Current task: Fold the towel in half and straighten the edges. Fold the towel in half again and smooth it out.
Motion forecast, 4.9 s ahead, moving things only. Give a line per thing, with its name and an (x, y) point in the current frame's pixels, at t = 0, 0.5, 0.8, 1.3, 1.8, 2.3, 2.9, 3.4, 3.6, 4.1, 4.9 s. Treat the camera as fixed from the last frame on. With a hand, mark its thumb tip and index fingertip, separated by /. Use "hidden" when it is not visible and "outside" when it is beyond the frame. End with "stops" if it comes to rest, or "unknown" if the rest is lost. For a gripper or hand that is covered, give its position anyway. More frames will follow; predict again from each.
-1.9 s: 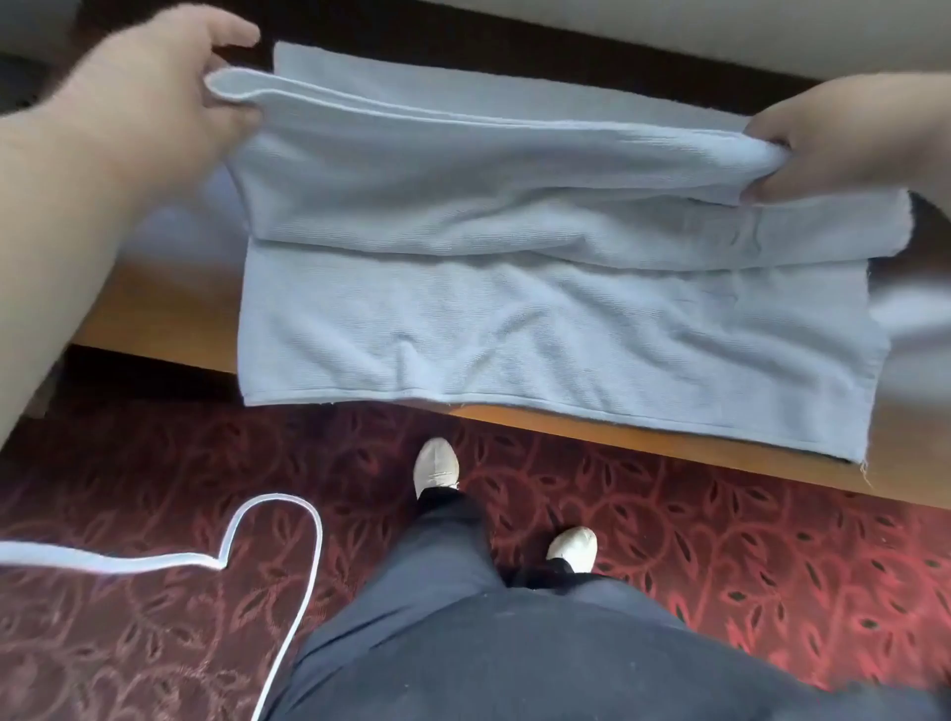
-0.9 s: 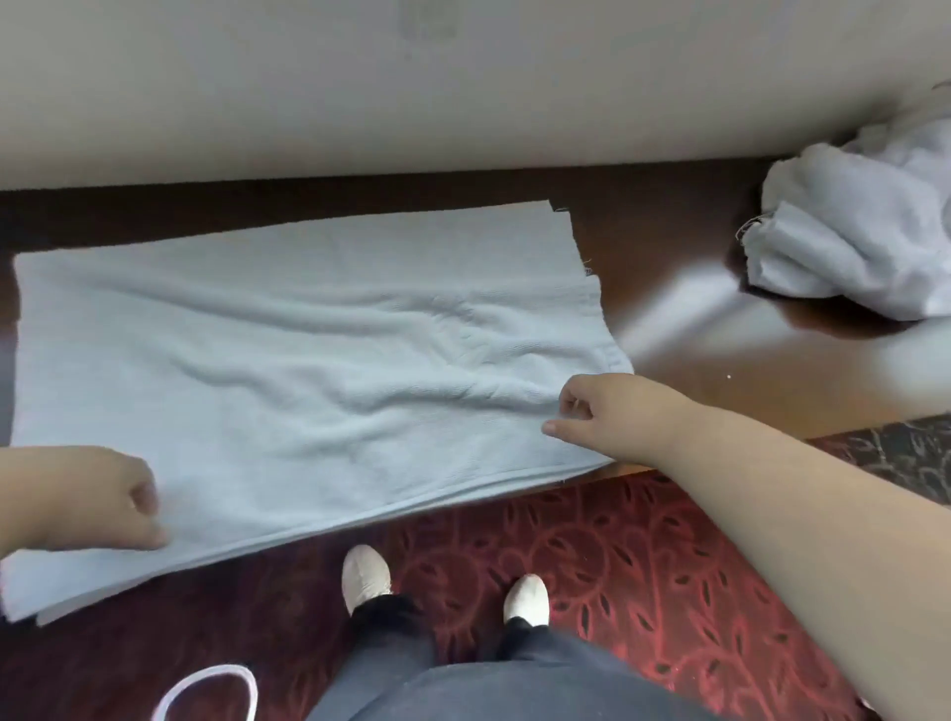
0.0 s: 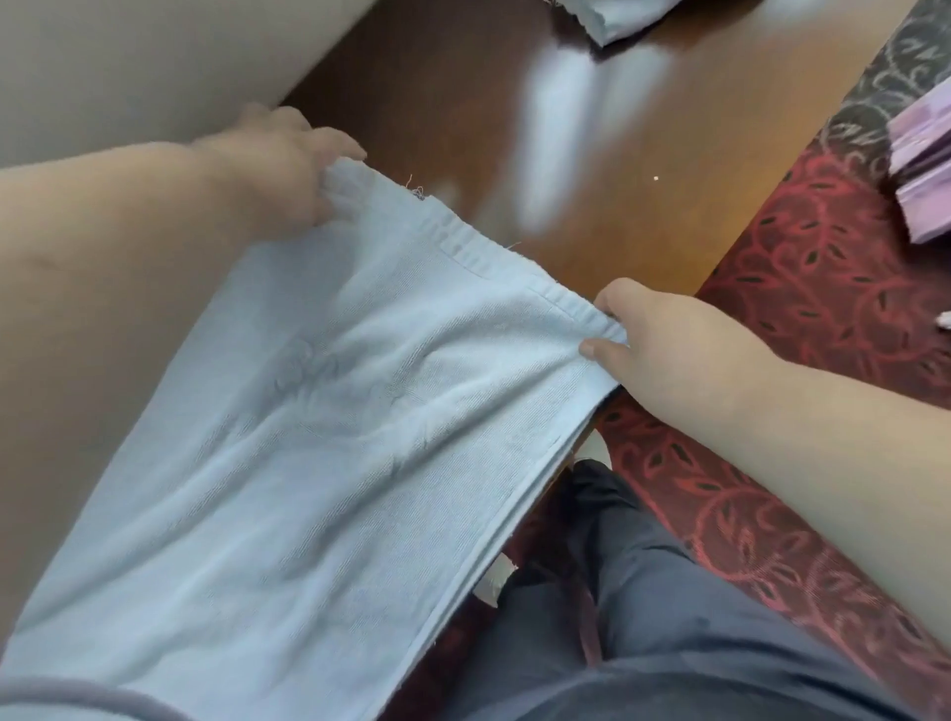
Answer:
white towel with embossed lettering: (290, 468) (300, 447) (307, 425) (332, 396) (343, 391) (397, 374) (323, 398) (297, 479) (281, 500) (269, 591) (156, 635)
left hand: (328, 201)/(352, 159) (340, 154)/(327, 139) (365, 158)/(341, 138) (345, 102)/(330, 106) (350, 113)/(331, 116) (390, 83)/(366, 77) (374, 362)/(318, 313) (100, 570)/(16, 558) (141, 640)/(56, 634) outside outside
right hand: (585, 334)/(604, 327) (590, 325)/(619, 320) (574, 348)/(601, 342) (562, 318)/(557, 309) (565, 319)/(576, 313) (597, 291)/(639, 256) (497, 320)/(491, 251) (325, 369)/(359, 300) (88, 586)/(49, 542) outside outside

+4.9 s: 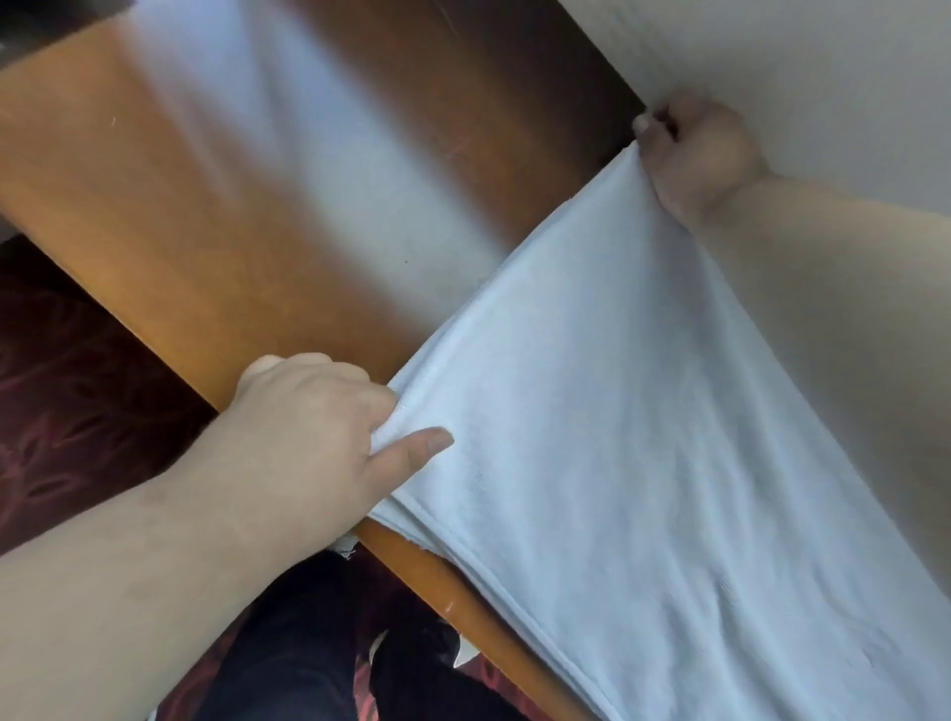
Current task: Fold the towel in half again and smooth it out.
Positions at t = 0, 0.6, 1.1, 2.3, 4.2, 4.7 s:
white towel with embossed lettering: (698, 513) (663, 475) (655, 498) (778, 602) outside (825, 434)
left hand: (440, 419)/(340, 456) (372, 353)/(322, 362) (412, 417)/(395, 382) (945, 687)/outside unknown
right hand: (646, 116)/(640, 121) (638, 107)/(625, 103) (570, 205)/(600, 152) outside outside (549, 456)/(595, 453)

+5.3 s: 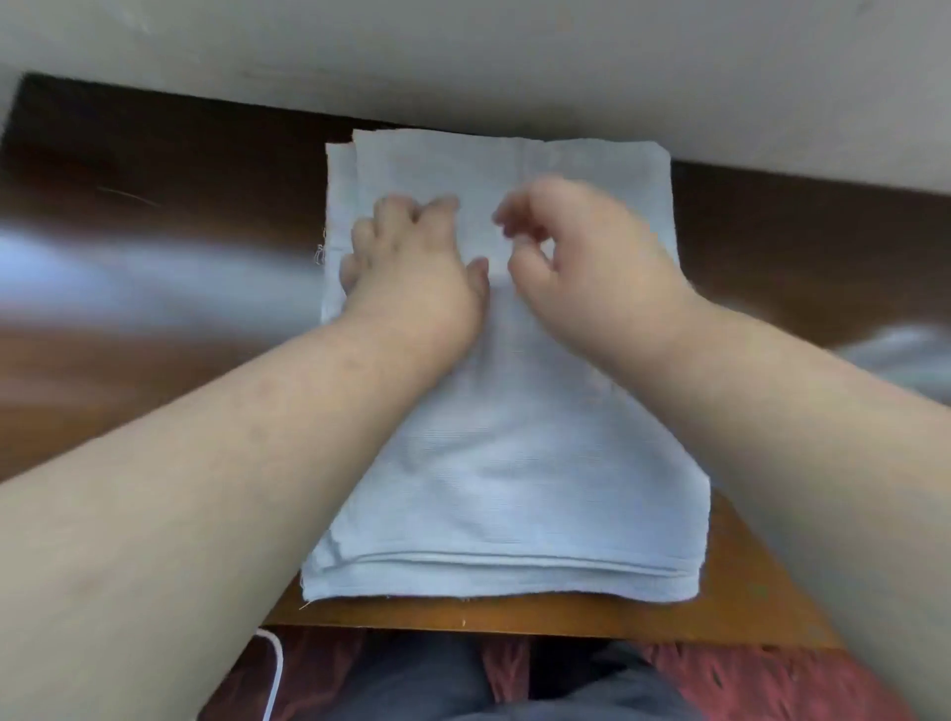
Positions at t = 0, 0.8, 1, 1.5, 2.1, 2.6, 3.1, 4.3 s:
white towel with embossed lettering: (513, 372) (593, 360) (586, 322) (603, 329) (596, 331) (585, 317) (607, 337) (634, 277)
left hand: (477, 252)/(450, 195) (613, 312)/(690, 278) (713, 330)/(734, 289) (603, 381)/(599, 309) (592, 395)/(604, 329) (537, 247)/(541, 182) (509, 498)/(510, 386) (418, 175)/(377, 140)
right hand: (524, 235)/(488, 221) (713, 441)/(751, 385) (722, 401)/(731, 386) (661, 381)/(670, 320) (602, 388)/(608, 314) (678, 261)/(700, 205) (710, 534)/(719, 406) (905, 213)/(876, 204)

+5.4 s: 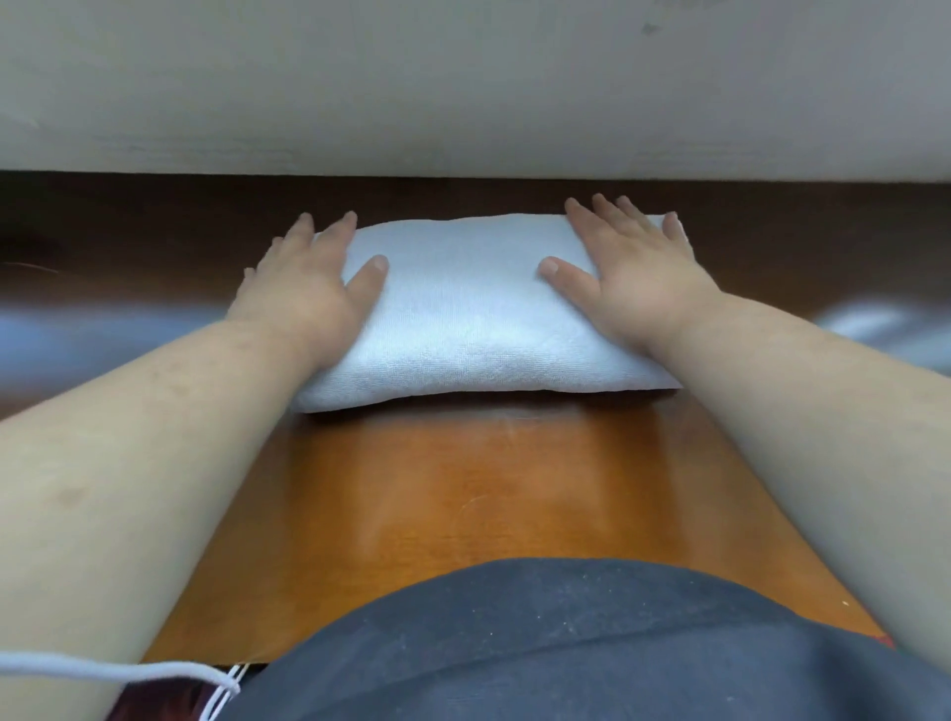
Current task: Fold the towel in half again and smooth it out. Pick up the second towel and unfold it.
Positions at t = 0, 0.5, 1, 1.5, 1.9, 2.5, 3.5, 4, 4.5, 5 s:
white towel with embossed lettering: (475, 305) (494, 305) (501, 316) (446, 331) (143, 261) (123, 253) (104, 252) (57, 229) stops
left hand: (380, 263)/(350, 217) (413, 282)/(392, 221) (337, 277)/(330, 337) (192, 333)/(212, 372) outside outside outside (266, 225)/(364, 140) unknown
right hand: (547, 261)/(571, 204) (606, 266)/(635, 215) (634, 289)/(636, 308) (595, 254)/(586, 249) (309, 181)/(314, 199) (266, 203)/(292, 197) (120, 223)/(194, 162) (511, 242)/(583, 208) unknown

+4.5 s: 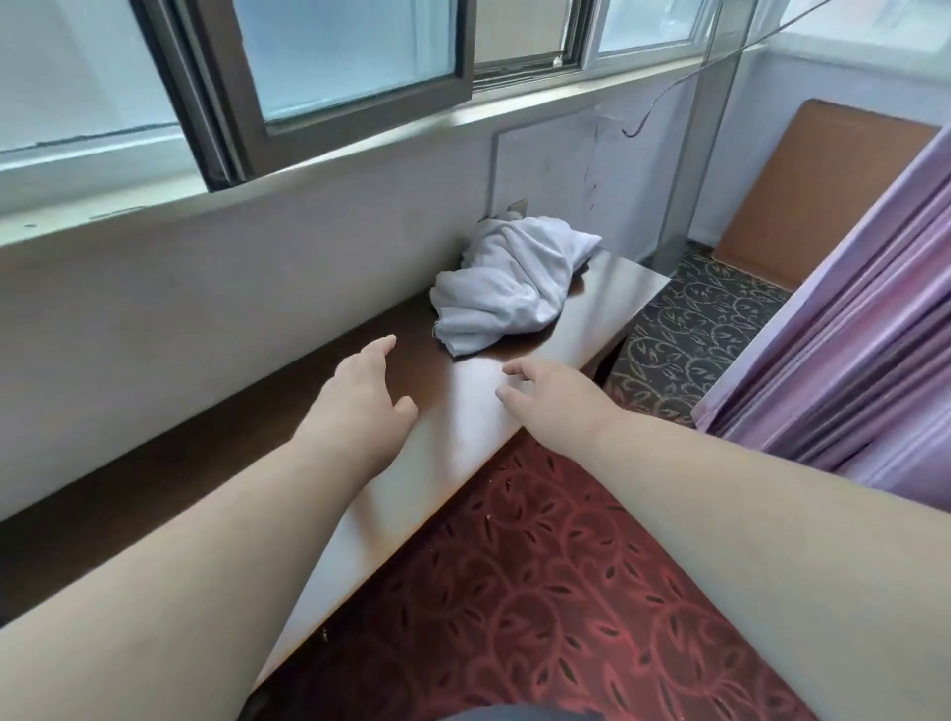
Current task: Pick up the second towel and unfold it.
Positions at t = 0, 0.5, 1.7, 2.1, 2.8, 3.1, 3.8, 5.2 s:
white frayed towel: (498, 282) (498, 282) (507, 280) (503, 279) (514, 235) (493, 237) (363, 268) (269, 544)
left hand: (403, 394)/(386, 330) (515, 359)/(498, 308) (535, 306)/(505, 280) (503, 303)/(503, 290) (546, 248)/(513, 239) (489, 247)/(479, 242) (325, 268)/(318, 239) (225, 557)/(206, 564)
right hand: (500, 387)/(502, 368) (594, 362)/(596, 332) (558, 296)/(529, 262) (569, 279)/(539, 262) (537, 206)/(526, 206) (522, 183)/(511, 182) (420, 198)/(404, 195) (292, 498)/(317, 488)

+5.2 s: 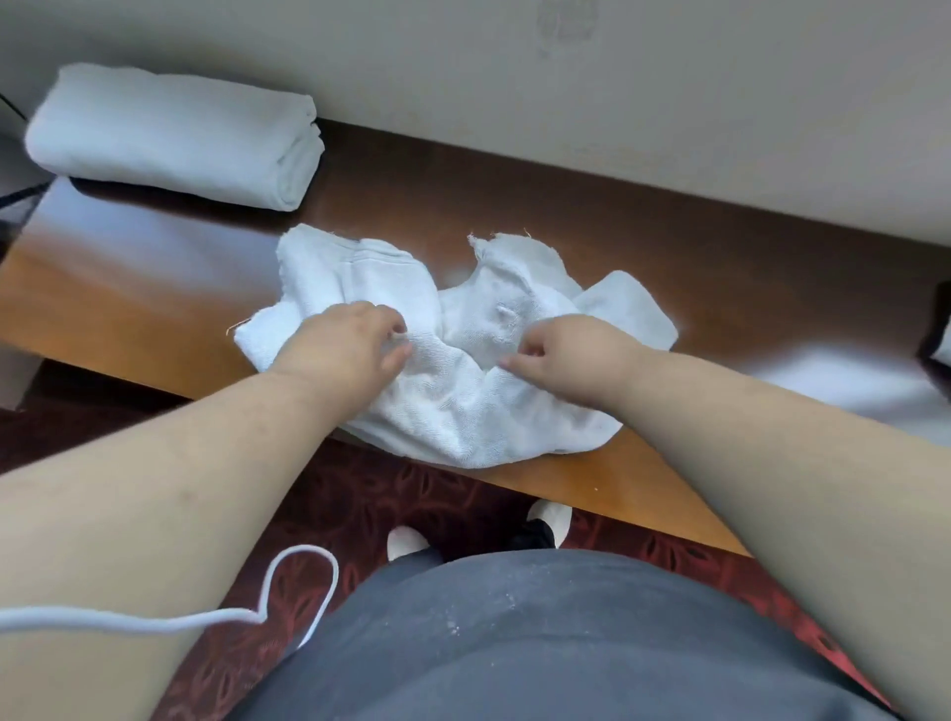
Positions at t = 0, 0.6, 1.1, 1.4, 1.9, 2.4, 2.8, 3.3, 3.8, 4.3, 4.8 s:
white frayed towel: (453, 364) (449, 374) (480, 373) (518, 346) (555, 384) (600, 363) (599, 378) (606, 394) (630, 395) (568, 348) (552, 324)
left hand: (411, 343)/(401, 327) (467, 303)/(490, 266) (562, 284)/(576, 268) (677, 269)/(692, 221) (713, 296)/(726, 258) (746, 276)/(761, 270) (748, 307)/(723, 261) (767, 278)/(767, 254) (766, 292)/(774, 301) (640, 400)/(654, 394) (751, 411)/(774, 333)
right hand: (500, 359)/(530, 371) (590, 339)/(659, 347) (659, 440)/(666, 427) (691, 487)/(732, 467) (740, 494)/(732, 489) (754, 530)/(785, 491) (790, 505)/(782, 504) (806, 521)/(844, 511) (758, 438)/(820, 421) (685, 444)/(696, 435) (764, 358)/(774, 355)

